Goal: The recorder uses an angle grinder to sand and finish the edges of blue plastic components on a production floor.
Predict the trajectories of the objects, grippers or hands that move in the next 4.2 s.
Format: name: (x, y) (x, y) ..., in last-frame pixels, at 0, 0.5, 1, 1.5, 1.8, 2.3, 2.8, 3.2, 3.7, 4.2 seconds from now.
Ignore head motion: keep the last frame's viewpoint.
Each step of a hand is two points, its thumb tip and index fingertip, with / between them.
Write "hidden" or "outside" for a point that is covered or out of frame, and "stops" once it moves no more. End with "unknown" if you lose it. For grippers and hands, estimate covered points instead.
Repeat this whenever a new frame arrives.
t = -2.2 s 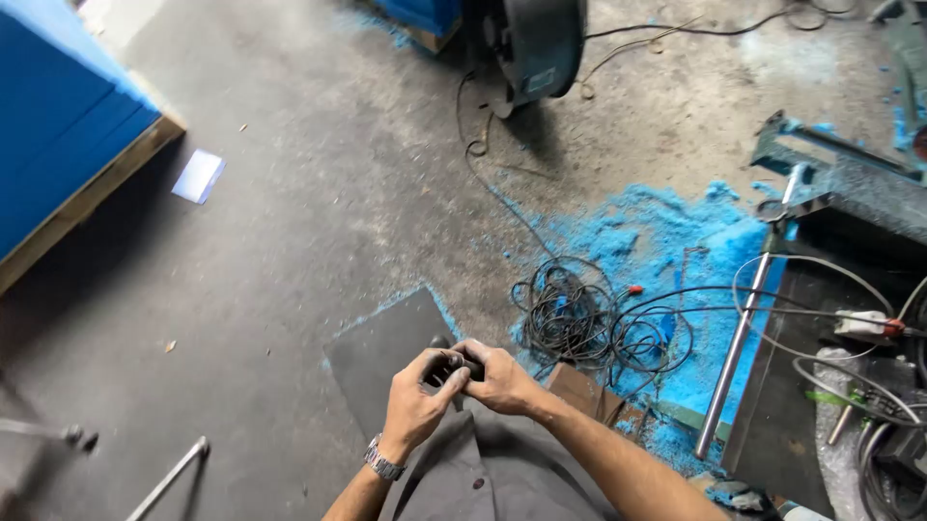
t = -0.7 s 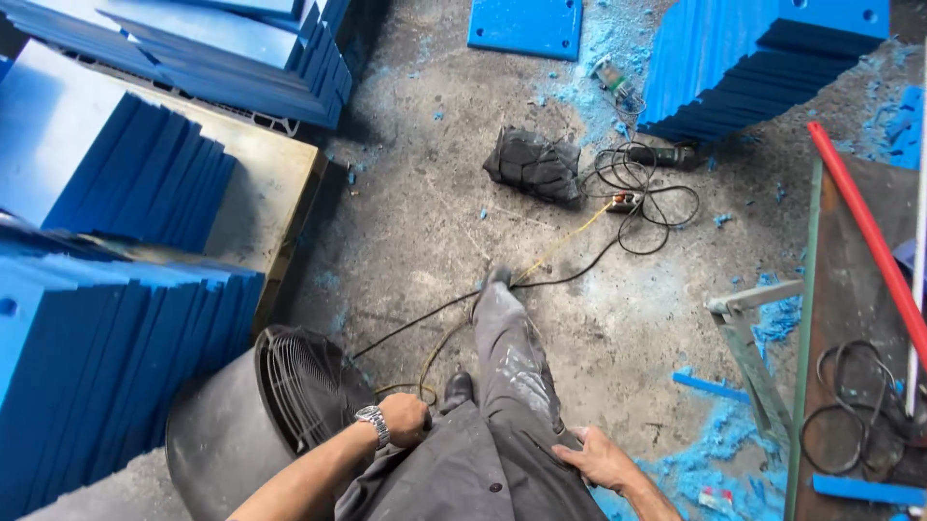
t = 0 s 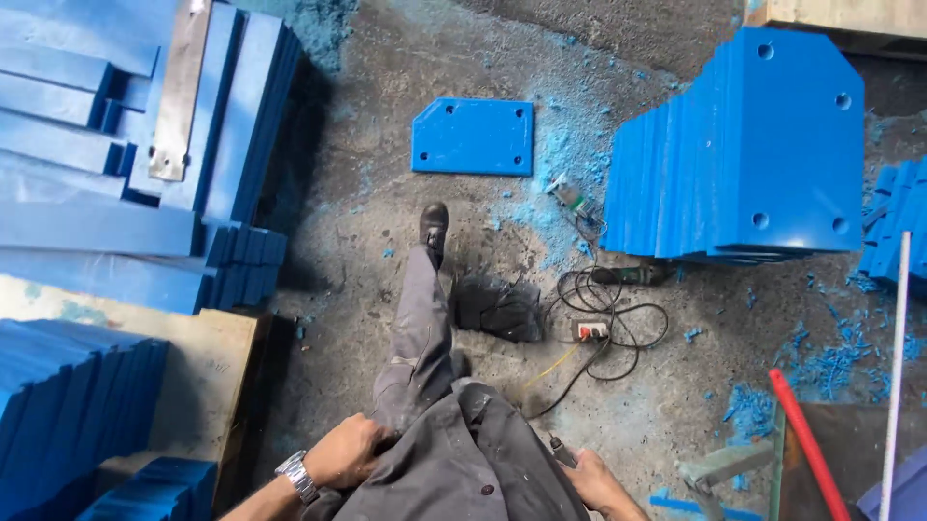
blue plastic plate with four holes: (474, 137) (474, 137) (474, 137) (474, 137) (471, 133) (459, 156) stops
small dark deburring tool: (565, 454) (544, 308) (532, 225) (524, 167) (515, 185) (504, 194) (521, 171) (522, 144) (522, 146) hidden
left hand: (388, 458)/(386, 444) (404, 277)/(405, 271) (479, 221)/(481, 225) (482, 175)/(487, 167) (487, 134)/(483, 116) (475, 138)/(470, 120) (473, 135)/(463, 121) (487, 148)/(478, 124) (493, 153)/(485, 127) (493, 155)/(485, 128)

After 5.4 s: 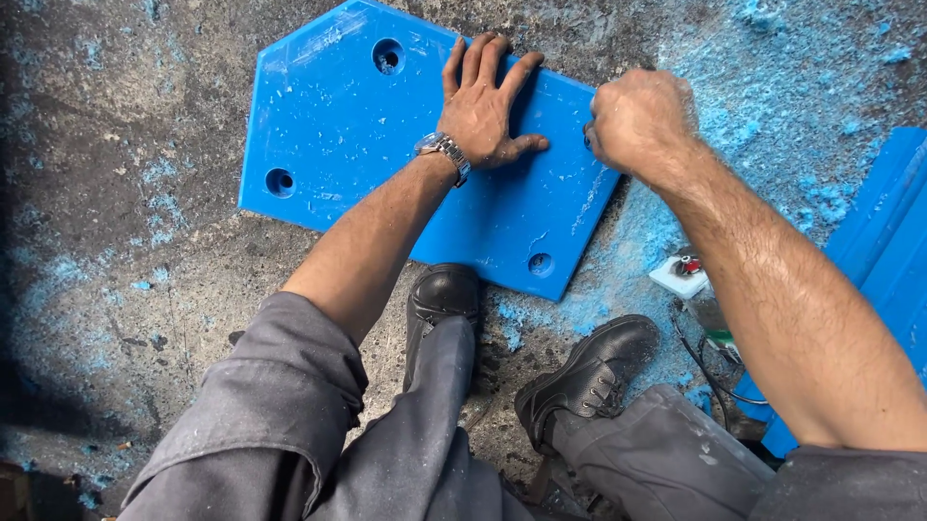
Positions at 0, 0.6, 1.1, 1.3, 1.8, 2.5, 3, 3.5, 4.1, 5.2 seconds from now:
blue plastic plate with four holes: (432, 149) (432, 149) (432, 149) (432, 149) (432, 149) (432, 149) (432, 149) (432, 149) (439, 160) (479, 46)
small dark deburring tool: (592, 136) (645, 120) (589, 137) (591, 132) (596, 120) (670, 109) (624, 113) (643, 122) (645, 118) (488, 235)
left hand: (545, 151)/(538, 54) (544, 150)/(536, 55) (545, 150)/(536, 53) (544, 150)/(535, 53) (545, 149)/(537, 55) (544, 153)/(538, 56) (543, 248)/(540, 168) (542, 254)/(542, 171) (459, 266)/(426, 178) (528, 69)/(517, 8)
right hand: (593, 138)/(615, 134) (623, 131)/(648, 123) (587, 147)/(608, 138) (590, 139)/(605, 127) (594, 125)/(611, 94) (653, 124)/(679, 128) (601, 131)/(630, 115) (628, 126)/(669, 132) (612, 139)/(646, 98) (477, 229)/(501, 246)

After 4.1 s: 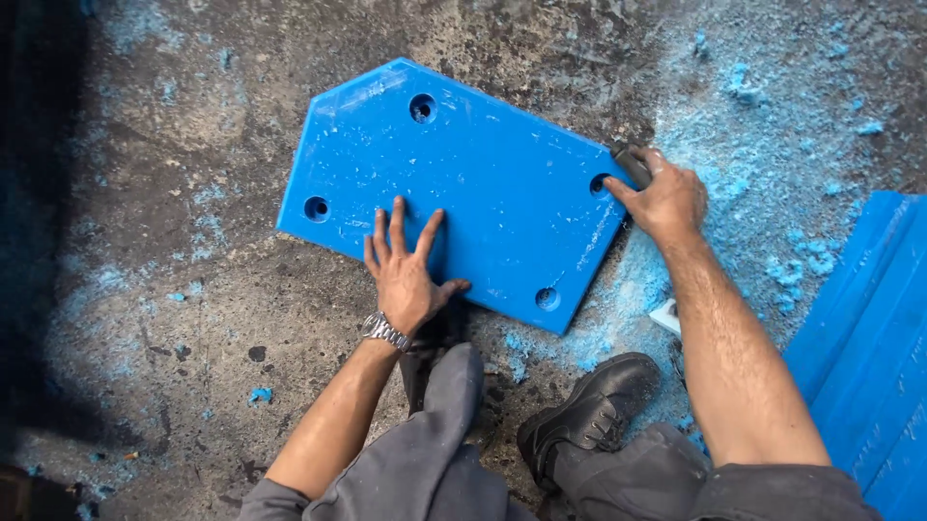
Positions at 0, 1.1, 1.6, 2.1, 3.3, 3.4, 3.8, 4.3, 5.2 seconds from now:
blue plastic plate with four holes: (452, 195) (492, 102) (477, 88) (463, 134) (479, 152) stops
small dark deburring tool: (633, 168) (492, 263) (599, 159) (549, 225) (572, 250) (561, 254) (555, 237) (546, 214) (553, 231)
left hand: (466, 288)/(442, 209) (533, 123)/(526, 75) (465, 239)/(450, 200) (389, 253)/(378, 217) (522, 269)/(525, 174) (523, 269)/(526, 175) (532, 271)/(524, 173) (519, 267)/(522, 176) (519, 275)/(524, 173)
right hand: (604, 184)/(634, 152) (483, 258)/(504, 274) (586, 168)/(598, 144) (548, 234)/(556, 212) (566, 259)/(580, 259) (560, 266)/(570, 262) (522, 241)/(529, 230) (540, 218)/(558, 199) (552, 241)/(560, 237)

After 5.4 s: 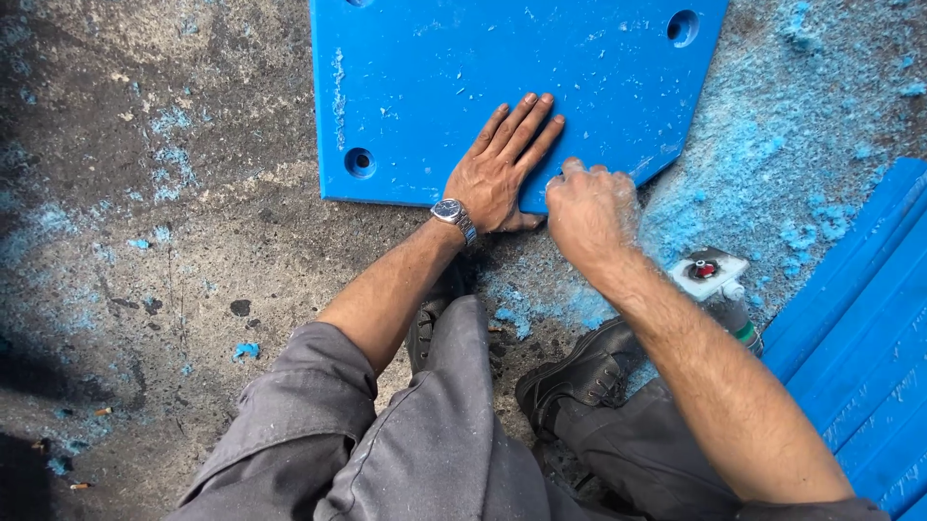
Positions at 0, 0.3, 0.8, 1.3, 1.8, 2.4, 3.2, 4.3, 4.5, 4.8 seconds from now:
blue plastic plate with four holes: (507, 84) (507, 84) (507, 84) (486, 80) (489, 107) (487, 107) (487, 107) (488, 116) (497, 113) (513, 132)
small dark deburring tool: (571, 181) (556, 174) (675, 124) (727, 33) (705, 82) (682, 128) (694, 61) (781, 340) (671, 326) (636, 343)
left hand: (541, 232)/(560, 114) (538, 229)/(558, 116) (546, 225)/(558, 117) (587, 51)/outside (604, 83)/outside (605, 90)/(588, 6) (604, 93)/(586, 9) (513, 242)/(540, 223) (525, 243)/(535, 230) (532, 288)/(566, 238)
right hand: (564, 201)/(566, 196) (561, 174)/(574, 167) (653, 139)/(678, 131) (721, 45)/(731, 17) (701, 94)/(711, 75) (679, 139)/(687, 133) (677, 78)/(708, 59) (769, 344)/(766, 334) (681, 334)/(675, 328) (639, 347)/(648, 339)

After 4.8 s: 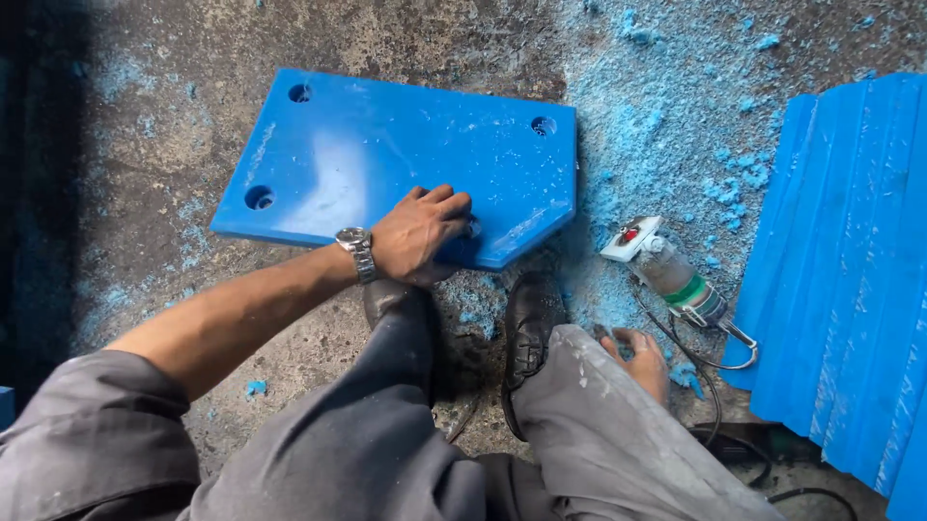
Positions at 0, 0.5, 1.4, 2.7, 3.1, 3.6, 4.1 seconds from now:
blue plastic plate with four holes: (406, 166) (410, 163) (393, 108) (400, 178) (377, 172) (378, 195) (366, 193)
small dark deburring tool: (614, 343) (597, 351) hidden (592, 360) stops
dark green angle grinder: (753, 439) (753, 439) (753, 439) (744, 502) outside (720, 228) (661, 206)
left hand: (441, 278)/(460, 233) (476, 233)/(485, 190) (490, 139)/(478, 93) (465, 208)/(467, 142) (476, 195)/(472, 139) (521, 233)/(557, 199) (537, 306)/(555, 210)
right hand: (604, 340)/(615, 333) (580, 347)/(593, 335) (560, 212)/(622, 160) (743, 495)/(749, 491) (691, 509)/(734, 499) (747, 239)/(711, 189) (706, 185)/(665, 152)

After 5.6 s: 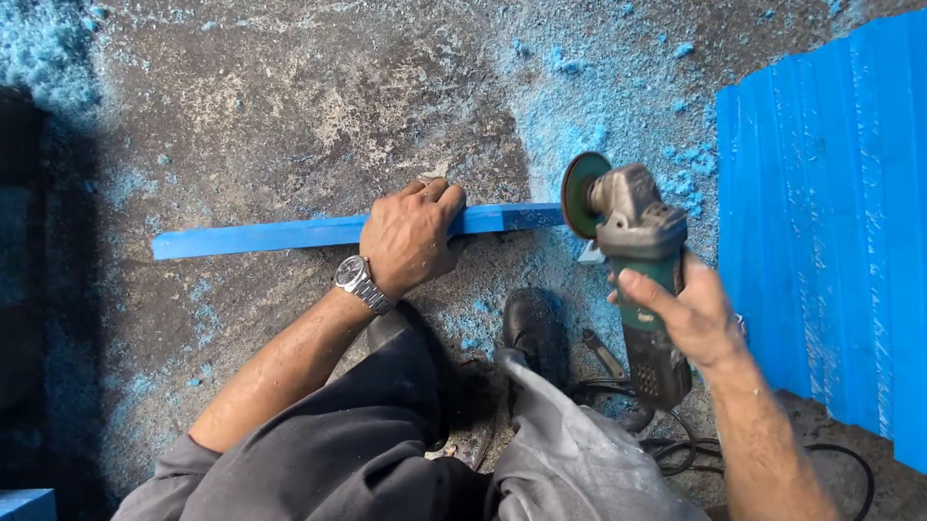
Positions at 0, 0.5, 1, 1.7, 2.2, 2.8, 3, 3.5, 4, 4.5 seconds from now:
dark green angle grinder: (645, 282) (580, 326) (608, 319) (606, 322) (611, 321) (589, 326) (618, 316) (610, 320) stops
left hand: (461, 242)/(444, 210) (461, 246)/(443, 214) (458, 252)/(442, 220) (458, 255)/(442, 224) (457, 255)/(443, 223) (455, 250)/(441, 220) (456, 254)/(441, 223) stops
right hand: (633, 279)/(630, 249) (561, 341)/(568, 309) (593, 325)/(589, 308) (597, 322)/(595, 306) (596, 321)/(599, 304) (575, 337)/(581, 310) (596, 316)/(603, 294) (592, 317)/(600, 294) (590, 320)/(594, 297) (582, 320)/(592, 286)

